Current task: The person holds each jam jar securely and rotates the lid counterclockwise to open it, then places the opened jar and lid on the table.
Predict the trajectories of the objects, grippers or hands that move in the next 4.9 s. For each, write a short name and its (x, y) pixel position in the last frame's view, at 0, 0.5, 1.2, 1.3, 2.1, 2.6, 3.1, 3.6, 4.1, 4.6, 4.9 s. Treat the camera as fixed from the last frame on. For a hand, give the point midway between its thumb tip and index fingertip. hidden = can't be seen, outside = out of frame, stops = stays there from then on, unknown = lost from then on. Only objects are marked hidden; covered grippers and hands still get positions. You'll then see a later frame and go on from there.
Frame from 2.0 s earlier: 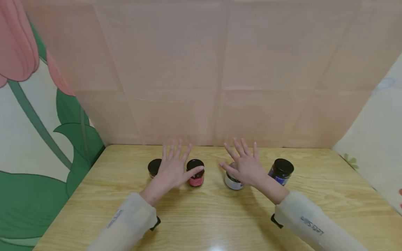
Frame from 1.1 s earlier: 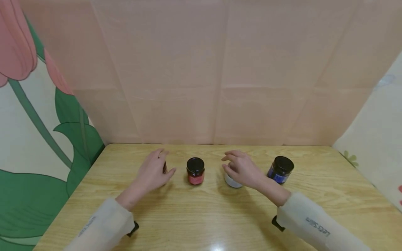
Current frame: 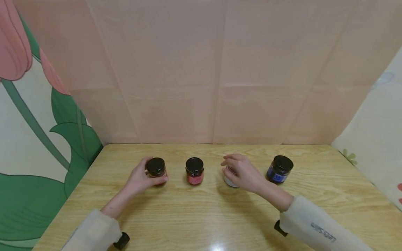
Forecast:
glass jam jar with red label: (158, 173) (157, 173) (157, 173) (157, 172) (159, 171) (163, 173) (173, 181) (184, 185) (194, 184) (199, 185) (203, 186)
black lid with white inside: (156, 165) (156, 165) (155, 165) (156, 164) (159, 163) (167, 166) (181, 175) (192, 180) (204, 179) (209, 177) (214, 177)
left hand: (166, 167) (167, 171) (168, 170) (168, 170) (169, 169) (173, 173) (186, 183) (197, 187) (207, 187) (213, 189) (216, 188)
right hand: (230, 168) (231, 169) (232, 170) (232, 170) (232, 172) (231, 175) (230, 175) (224, 173) (219, 177) (216, 178) (215, 178)

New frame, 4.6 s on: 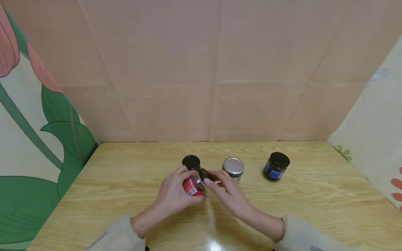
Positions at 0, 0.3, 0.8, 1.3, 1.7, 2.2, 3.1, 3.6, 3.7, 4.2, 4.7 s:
glass jam jar with red label: (195, 185) (198, 186) (201, 187) (202, 189) (202, 189) (204, 193) stops
black lid with white inside: (205, 177) (210, 177) (211, 179) (213, 180) (213, 179) (214, 181) (213, 180) (213, 181) (213, 181) (215, 183) (216, 180)
left hand: (210, 188) (212, 187) (214, 188) (215, 190) (216, 190) (221, 194) (216, 190) (216, 191) (216, 192) (217, 193) (222, 192)

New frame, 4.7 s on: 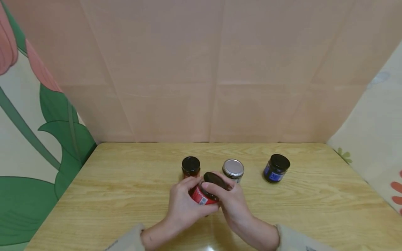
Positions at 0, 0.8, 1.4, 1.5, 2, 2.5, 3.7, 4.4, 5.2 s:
black lid with white inside: (216, 181) (216, 183) (215, 191) (215, 192) (216, 183) (213, 177) (216, 178) stops
left hand: (222, 194) (224, 201) (221, 204) (220, 205) (222, 197) (219, 187) (221, 186) (219, 188) (221, 195)
right hand: (212, 179) (210, 183) (210, 195) (209, 196) (212, 182) (217, 178) (215, 175) (214, 177) (218, 179)

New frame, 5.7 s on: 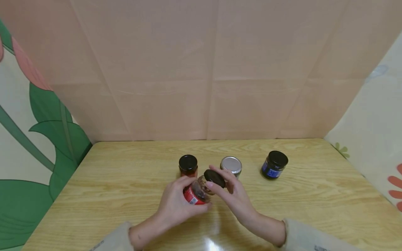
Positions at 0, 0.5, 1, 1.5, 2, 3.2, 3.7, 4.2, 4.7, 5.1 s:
glass jam jar with red label: (197, 192) (193, 190) (186, 187) (182, 186) (175, 184) (157, 178) (150, 177) (144, 177) (140, 176) (139, 174)
black lid with white inside: (215, 178) (215, 174) (214, 178) (214, 181) (209, 181) (189, 190) (177, 187) (166, 183) (163, 176) (160, 177)
left hand: (214, 195) (209, 191) (202, 189) (198, 186) (190, 184) (171, 177) (164, 177) (156, 175) (151, 174) (150, 173)
right hand: (216, 175) (219, 172) (223, 174) (222, 175) (218, 175) (202, 184) (190, 187) (179, 183) (173, 178) (170, 178)

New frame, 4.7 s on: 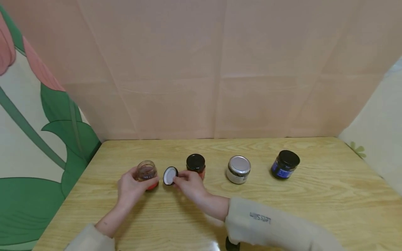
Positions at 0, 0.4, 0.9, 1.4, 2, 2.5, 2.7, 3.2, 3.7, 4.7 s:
left hand: (158, 173) (157, 172) (156, 171) (155, 172) (155, 169) (152, 166) (152, 165) (156, 164) (168, 165) (188, 164)
right hand: (181, 178) (177, 178) (177, 179) (178, 179) (179, 179) (180, 181) (181, 178) (183, 178) (189, 173) (206, 166)

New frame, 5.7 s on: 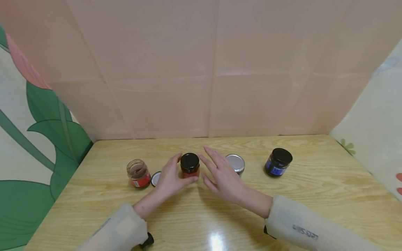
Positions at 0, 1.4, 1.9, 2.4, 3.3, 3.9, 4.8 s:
black-lidded jam jar with pinkish-red label: (190, 167) (191, 171) (190, 169) (193, 169) (199, 168) stops
left hand: (197, 165) (201, 173) (201, 173) (204, 171) (209, 171) (209, 171) (214, 174)
right hand: (209, 166) (210, 166) (207, 168) (202, 167) (202, 160) (203, 160) (201, 163)

